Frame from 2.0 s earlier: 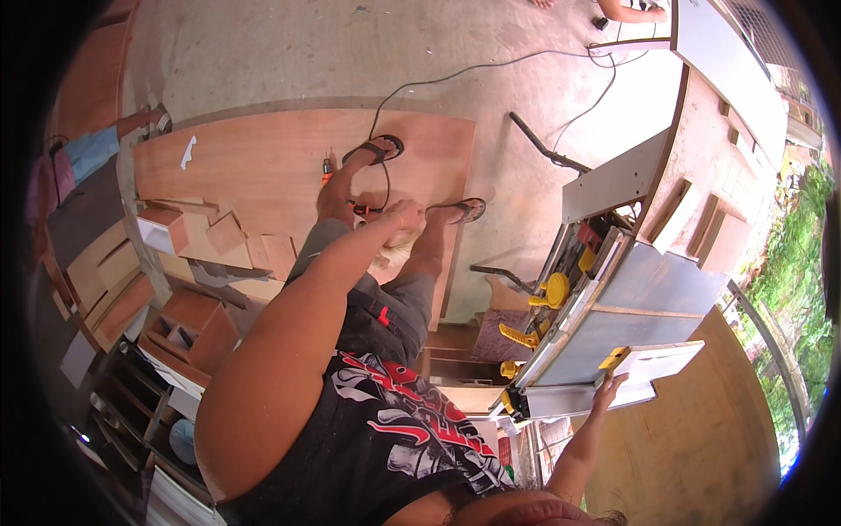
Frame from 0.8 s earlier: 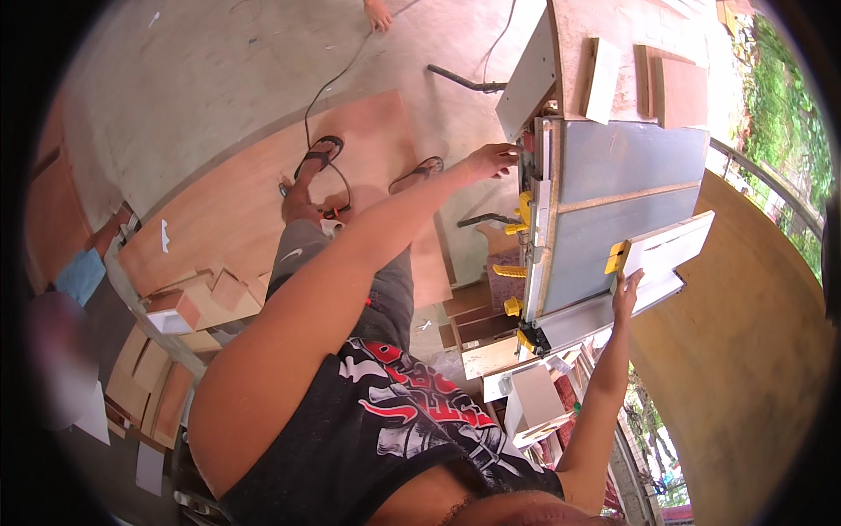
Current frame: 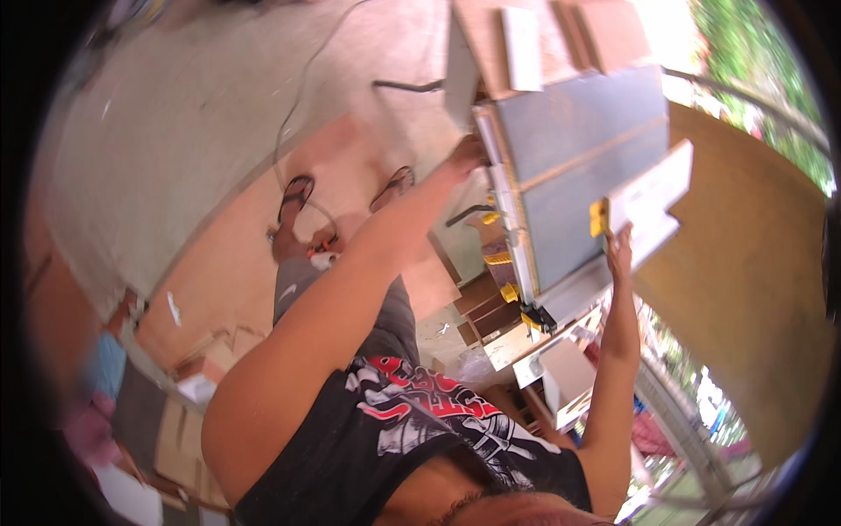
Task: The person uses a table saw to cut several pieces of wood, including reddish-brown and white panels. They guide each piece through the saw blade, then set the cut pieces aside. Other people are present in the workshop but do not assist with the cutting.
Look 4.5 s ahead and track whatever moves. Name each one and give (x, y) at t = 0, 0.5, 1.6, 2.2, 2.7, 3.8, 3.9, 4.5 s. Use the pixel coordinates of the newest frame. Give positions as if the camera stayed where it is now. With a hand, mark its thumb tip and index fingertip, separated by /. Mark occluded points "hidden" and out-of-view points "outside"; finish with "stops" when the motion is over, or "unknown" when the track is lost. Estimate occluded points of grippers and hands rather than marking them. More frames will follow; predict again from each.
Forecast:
left hand: (496, 147)/(498, 141) (390, 119)/(394, 113) (602, 187)/(601, 183) (602, 185)/(601, 185) (604, 184)/(603, 184) (615, 178)/(612, 177) stops

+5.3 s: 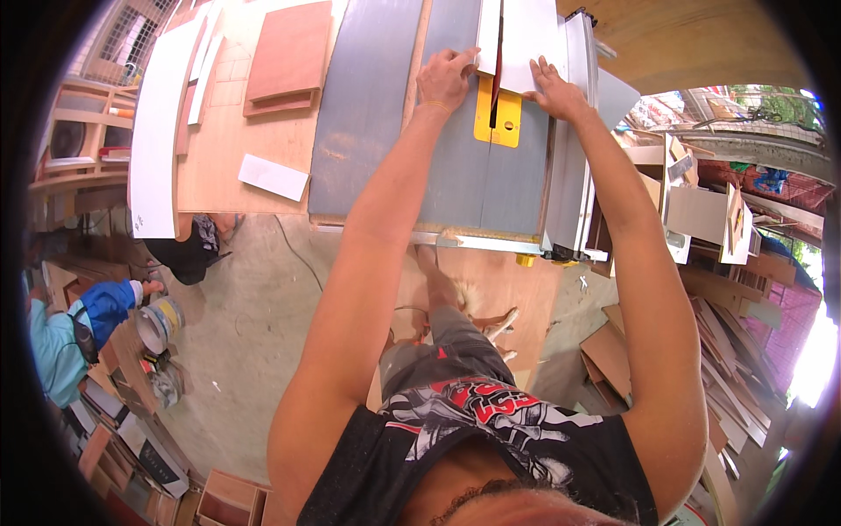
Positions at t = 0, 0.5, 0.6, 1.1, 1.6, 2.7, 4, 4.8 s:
white laminated panel: (529, 41) (530, 40) (530, 40) (530, 37) (530, 35) (530, 2) outside outside
narrow white strip: (489, 37) (492, 34) (492, 33) (487, 27) (482, 23) (390, 151) (383, 172) (352, 123)
left hand: (471, 69)/(476, 53) (473, 77)/(483, 63) (471, 75)/(480, 64) (459, 68)/(478, 55) (472, 57)/(466, 47) (374, 300)/(364, 287) (379, 286)/(367, 281) (352, 208)/(337, 212)

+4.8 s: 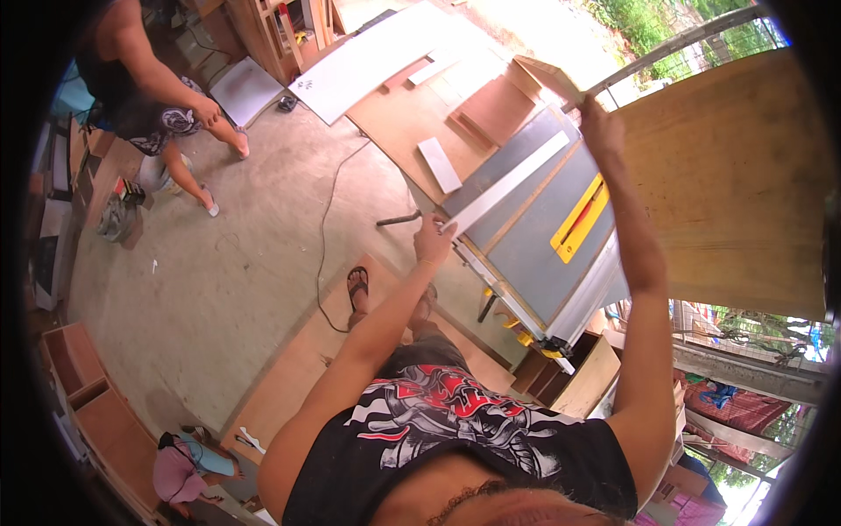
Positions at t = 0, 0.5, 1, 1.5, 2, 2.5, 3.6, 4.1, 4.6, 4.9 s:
white laminated panel: (552, 79) (468, 108) stops
narrow white strip: (510, 181) (511, 173) (517, 179) (512, 149) (412, 78) stops
white panel with handwritten numbers: (365, 63) (365, 63) (368, 62) (372, 55) (276, 60) (302, 118) (551, 306) (481, 253) (478, 314) (489, 332)
left hand: (452, 227)/(437, 223) (340, 179)/(335, 181) (313, 98)/(317, 106) (326, 89)/(329, 85) (210, 147)/(219, 133) (252, 266)/(244, 235) (396, 349)/(410, 330) (390, 315)/(397, 293) (390, 354)/(398, 327) (415, 373)/(423, 343)
right hand: (583, 106)/(585, 104) (441, 156)/(454, 139) (480, 196)/(506, 204) (483, 165)/(505, 170) (388, 85)/(412, 89) (390, 87)/(363, 99) (572, 333)/(565, 311) (498, 332)/(535, 313) (511, 328)/(521, 319) (517, 339)/(530, 334)

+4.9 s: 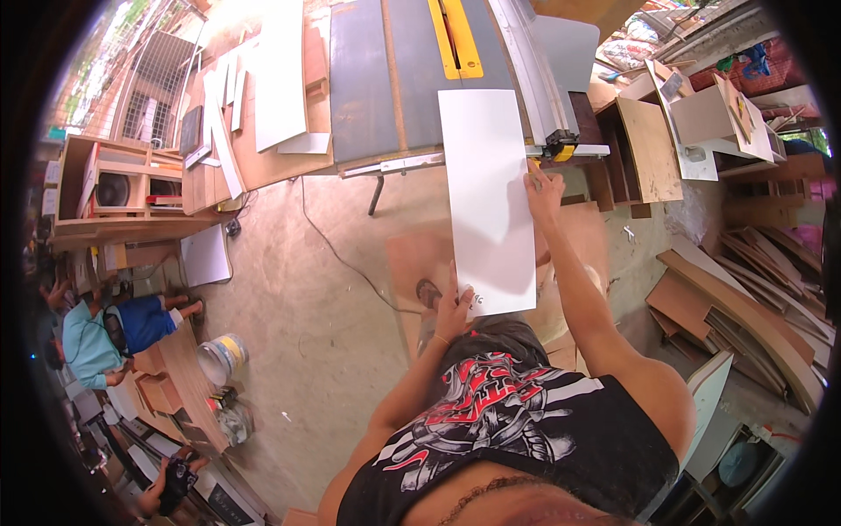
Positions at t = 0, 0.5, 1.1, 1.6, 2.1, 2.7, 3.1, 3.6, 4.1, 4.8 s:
white panel with handwritten numbers: (489, 197) (500, 184) (499, 159) (496, 140) (496, 130) (489, 114) (487, 105) (486, 94) (480, 90) (480, 82)
left hand: (471, 292)/(451, 263) (487, 280)/(466, 253) (485, 253)/(467, 227) (482, 232)/(464, 208) (483, 216)/(462, 191) (479, 189)/(462, 167) (477, 175)/(456, 153) (475, 161)/(454, 139) (473, 185)/(464, 160) (467, 178)/(463, 153)
right hand: (526, 176)/(532, 160) (502, 113)/(501, 97) (500, 88)/(497, 74) (497, 75)/(494, 61) (494, 65)/(491, 53) (489, 48)/(486, 38) (487, 39)/(483, 30) (485, 31)/(482, 23) (483, 30)/(480, 21) (483, 22)/(479, 14)

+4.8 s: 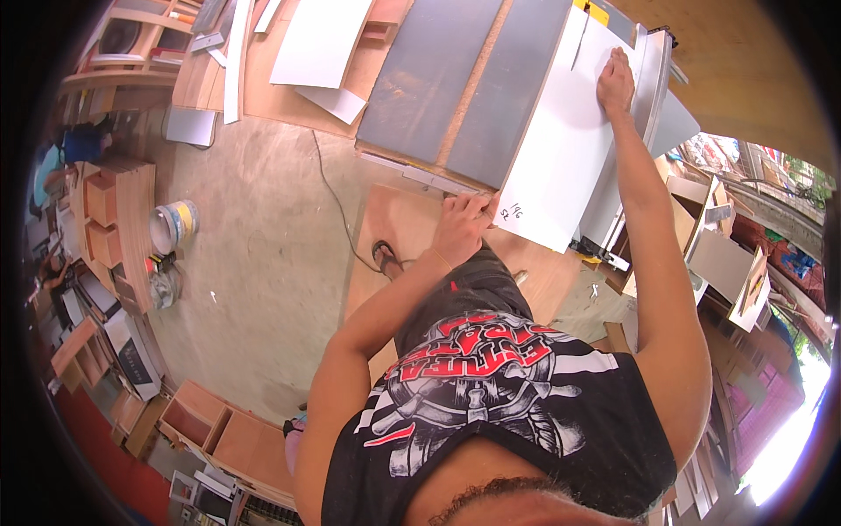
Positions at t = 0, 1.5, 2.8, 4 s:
white panel with handwritten numbers: (565, 129) (576, 105) (584, 97) (589, 69)
left hand: (487, 224)/(499, 198) (508, 178)/(515, 153) (514, 153)/(526, 132) (527, 114)/(536, 100)
right hand: (611, 61)/(613, 50) (617, 30)/(617, 20) (598, 99)/(604, 84) (606, 70)/(612, 58)

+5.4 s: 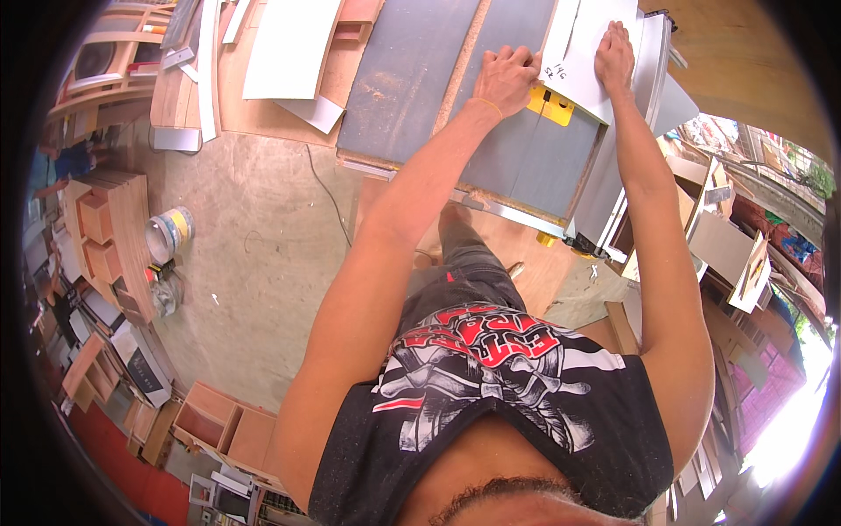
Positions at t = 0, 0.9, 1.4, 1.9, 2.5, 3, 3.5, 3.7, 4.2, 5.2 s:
white panel with handwritten numbers: (587, 50) (590, 41) (592, 38) (593, 32) (596, 27) (605, 12) (605, 8) (605, 6) outside outside
narrow white strip with handwritten number: hidden hidden hidden hidden (564, 17) (566, 11) (565, 12) (566, 8) (565, 6) (523, 0)
left hand: (532, 78)/(538, 61) (539, 67)/(542, 50) (540, 62)/(543, 46) (541, 54)/(547, 39) (543, 47)/(549, 32) (547, 49)/(550, 32) (544, 48)/(550, 32) (542, 48)/(548, 30) (543, 50)/(547, 31) (481, 46)/(472, 30)
right hand: (608, 35)/(612, 21) (611, 24)/(614, 11) (611, 20)/(614, 8) (612, 16)/(615, 3) (613, 9)/outside outside unknown

